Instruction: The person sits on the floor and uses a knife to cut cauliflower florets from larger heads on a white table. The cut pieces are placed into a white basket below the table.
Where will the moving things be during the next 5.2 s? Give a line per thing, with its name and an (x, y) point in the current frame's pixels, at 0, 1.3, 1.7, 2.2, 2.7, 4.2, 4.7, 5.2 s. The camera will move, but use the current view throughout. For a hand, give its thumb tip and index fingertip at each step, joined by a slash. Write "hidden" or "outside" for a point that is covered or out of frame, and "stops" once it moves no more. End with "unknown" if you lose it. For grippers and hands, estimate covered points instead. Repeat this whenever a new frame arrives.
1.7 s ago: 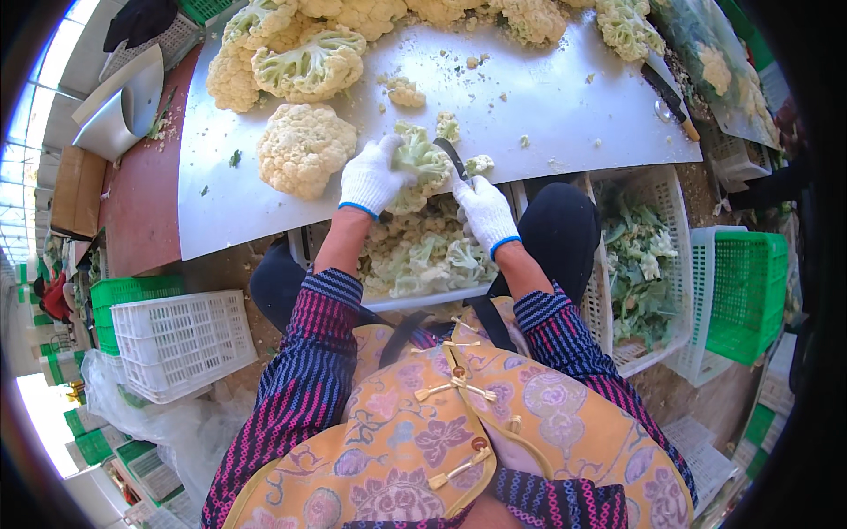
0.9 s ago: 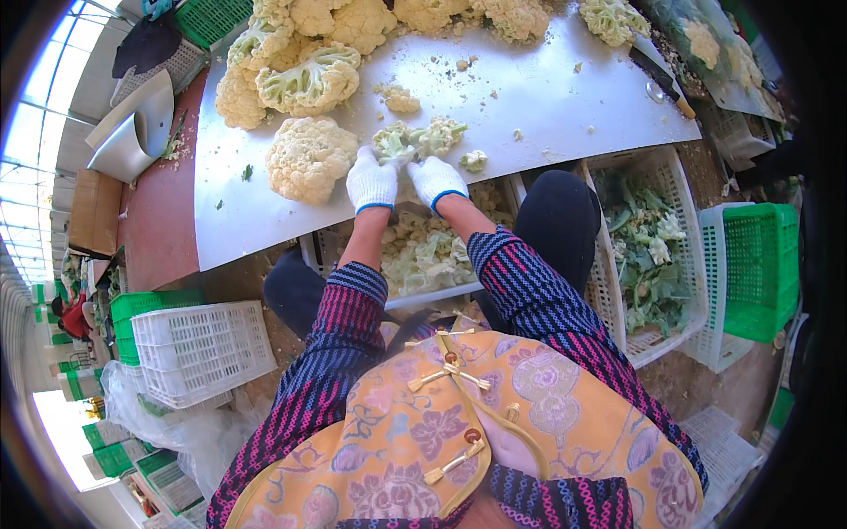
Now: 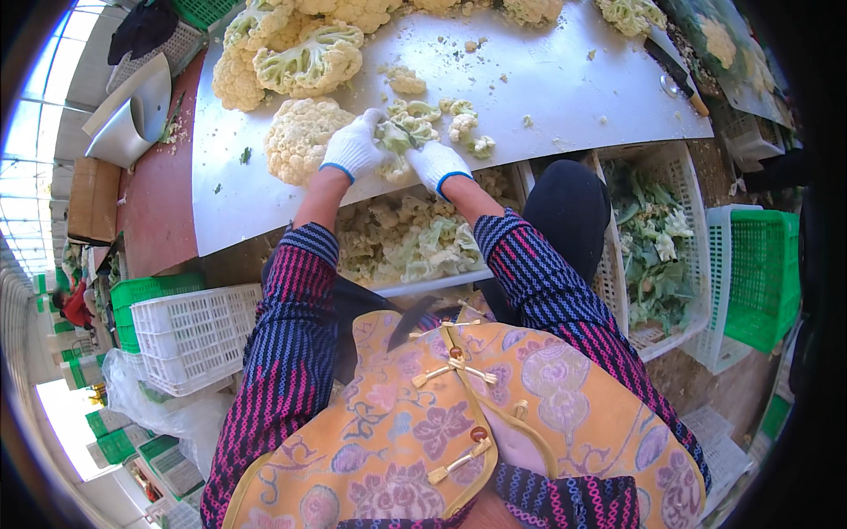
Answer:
curved knife with yellow handle: (409, 138) (416, 137) (415, 174) hidden hidden (449, 180) (491, 150) (520, 137)
partly cut cauliflower with green stalk: (401, 135) (394, 147) (402, 157) (410, 157) (437, 142) hidden hidden hidden
left hand: (395, 154)/(381, 124) (386, 154)/(385, 151) (391, 160)/(389, 159) (397, 159)/(399, 164) (430, 156)/(443, 150) (426, 171)/(415, 161) (443, 148)/(429, 131) (469, 122)/(455, 107)
right hand: (408, 156)/(421, 165) (412, 158)/(423, 169) (413, 196)/(433, 193) (419, 198)/(437, 185) (414, 196)/(423, 187) (448, 202)/(463, 193) (479, 177)/(489, 177) (499, 152)/(507, 161)

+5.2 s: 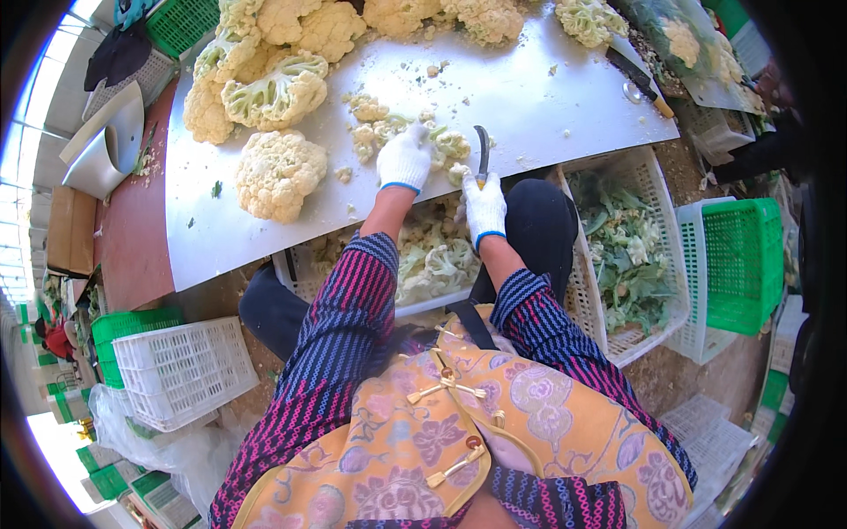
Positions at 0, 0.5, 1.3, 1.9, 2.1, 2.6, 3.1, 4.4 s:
curved knife with yellow handle: (484, 159) (434, 182) (420, 186) (468, 156) (488, 143) (457, 152) (443, 176) (428, 90)
small cauliflower floret: (426, 134) (405, 182) (402, 176) (411, 165) hidden hidden hidden hidden
pale green cauliflower floret: (454, 144) (454, 144) (454, 144) (454, 144) (454, 144) (454, 144) (424, 167) (390, 172)
left hand: (433, 148)/(419, 134) (398, 187)/(391, 180) (404, 187)/(392, 180) (413, 203)/(411, 191) (435, 133)/(442, 117) (423, 191)/(407, 177) (421, 156)/(413, 162) (367, 108)/(367, 91)
right hand: (464, 176)/(472, 183) (430, 210)/(444, 203) (418, 217)/(435, 207) (454, 182)/(461, 182) (470, 161)/(477, 166) (448, 175)/(454, 172) (443, 204)/(458, 193) (428, 111)/(439, 105)

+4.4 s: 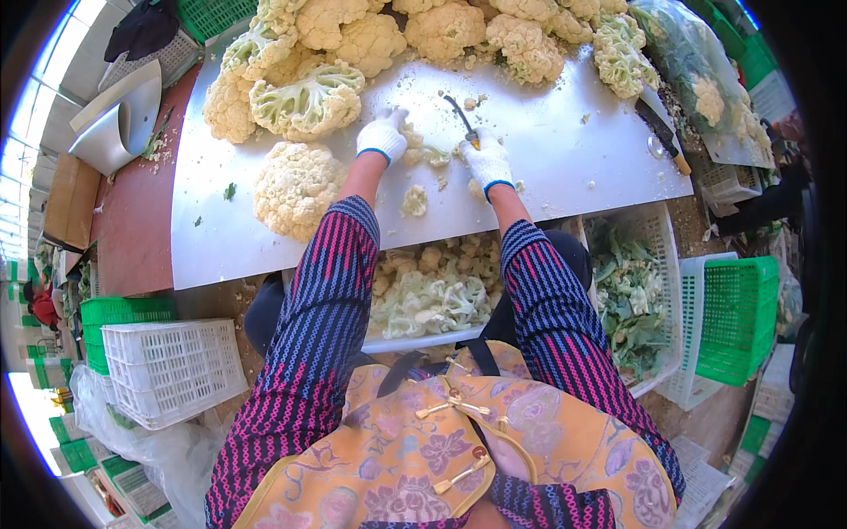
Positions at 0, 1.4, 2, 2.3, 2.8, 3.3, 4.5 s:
curved knife with yellow handle: (464, 122) (427, 158) (442, 172) (499, 161) (479, 142) (475, 127) (431, 145)
whole cauliflower head: (299, 189) (299, 189) (315, 187) (402, 198) (406, 161) (417, 160) (416, 171)
left hand: (400, 131)/(402, 112) (392, 230)/(386, 223) (288, 181)/(273, 187) (412, 230)/(403, 205) (403, 227)/(401, 197) (426, 168)/(400, 138) (425, 172)/(403, 158)
right hand: (462, 144)/(472, 138) (435, 180)/(438, 166) (428, 193)/(425, 189) (481, 177)/(471, 173) (466, 156)/(469, 153) (479, 159)/(493, 153) (437, 171)/(447, 166)

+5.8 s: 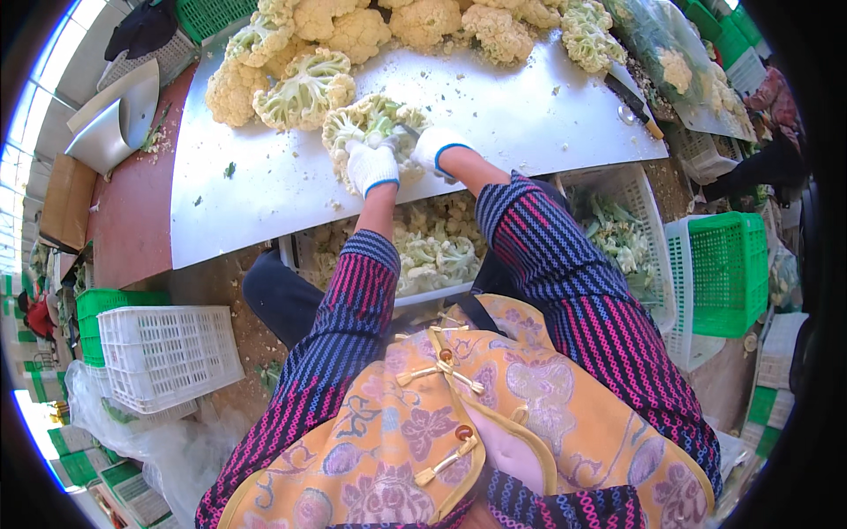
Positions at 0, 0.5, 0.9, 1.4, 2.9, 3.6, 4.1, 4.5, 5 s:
curved knife with yellow handle: (412, 132) (413, 138) (415, 143) hidden hidden (391, 138) (370, 150) (378, 147) (381, 169)
whole cauliflower head: (375, 138) (381, 145) (384, 155) (385, 157) (381, 150) (370, 157) (355, 147) (359, 152) (367, 164)
left hand: (394, 143)/(361, 149) (378, 143)/(370, 116) (386, 156)/(370, 130) (389, 158)/(368, 134) (374, 152)/(358, 133) (361, 140)/(345, 134) (342, 151)/(331, 158) (345, 148)/(334, 144) (346, 155)/(347, 155)
right hand: (414, 157)/(430, 169) (408, 153)/(422, 151) (400, 165)/(412, 179) (396, 168)/(418, 171) (382, 156)/(399, 156) (385, 160)/(396, 165) (367, 169)/(387, 164) (373, 173)/(391, 162) (381, 195)/(392, 187)

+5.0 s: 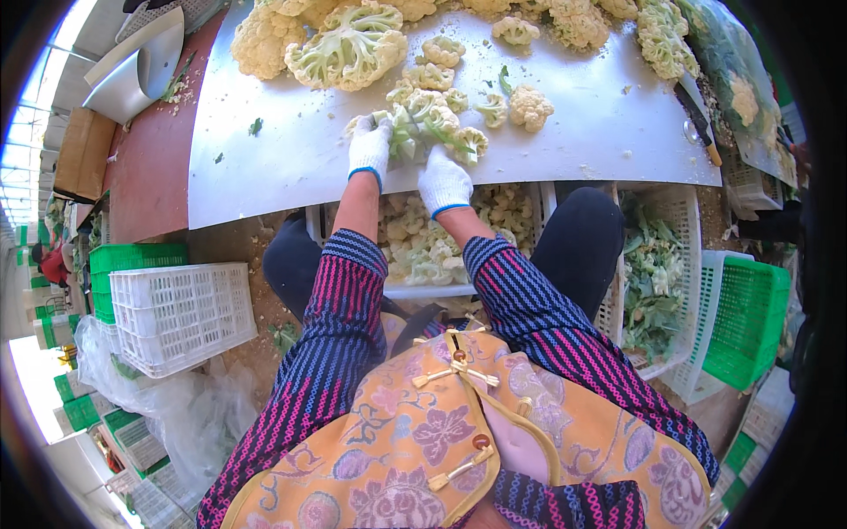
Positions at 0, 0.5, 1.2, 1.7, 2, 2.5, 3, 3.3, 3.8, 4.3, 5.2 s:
curved knife with yellow handle: (423, 139) hidden hidden hidden (460, 91) (503, 98) (566, 135) (505, 156) (488, 148) (460, 162) (434, 164)
whole cauliflower head: (408, 131) (393, 110) (407, 118) (530, 110) hidden hidden hidden hidden hidden hidden hidden
large branching cauliflower floret: hidden hidden hidden hidden hidden hidden hidden hidden (367, 217) (413, 156) (414, 153)
left hand: (385, 119)/(386, 118) (374, 106)/(373, 104) (394, 98)/(373, 104) (540, 120)/(515, 87) (394, 121)/(389, 120) (460, 129)/(454, 127) (429, 173)/(430, 165) (366, 208)/(355, 199) (360, 232)/(358, 223) (402, 177)/(384, 136) (402, 166)/(389, 145)
right hand: (421, 167)/(434, 159) (414, 135)/(415, 144) (418, 142)/(423, 140) (412, 156)/(412, 155) (453, 133)/(456, 129) (488, 127)/(495, 121) (535, 150)/(541, 150) (487, 184)/(492, 178) (483, 180)/(487, 174) (451, 195)/(468, 190) (437, 194)/(456, 187)

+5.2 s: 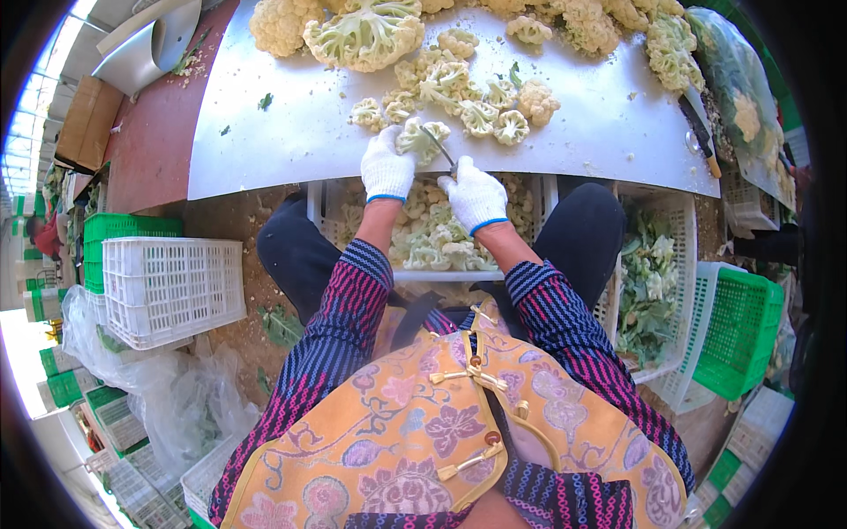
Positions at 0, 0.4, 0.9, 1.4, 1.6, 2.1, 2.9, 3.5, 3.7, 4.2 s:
curved knife with yellow handle: (442, 151) (435, 157) (435, 146) (423, 166) (434, 150) (464, 192) (446, 187) (441, 151) (423, 145) (417, 147)
large branching cauliflower floret: (422, 139) (419, 140) (406, 148) (407, 150) (389, 156) hidden hidden hidden hidden hidden
left hand: (410, 151)/(398, 129) (411, 151)/(393, 133) (402, 149)/(386, 138) (397, 151)/(383, 140) (387, 161)/(384, 146) (384, 237)/(375, 223) (388, 246)/(372, 235) (395, 151)/(376, 134) (389, 150)/(376, 141) (383, 157)/(376, 148)
right hand: (442, 180)/(461, 175) (427, 182)/(449, 178) (430, 177)/(454, 171) (419, 189)/(440, 181) (427, 181)/(438, 184) (461, 220)/(475, 220) (446, 216)/(460, 210) (434, 182)/(454, 178) (423, 177)/(442, 169) (413, 174)/(425, 179)

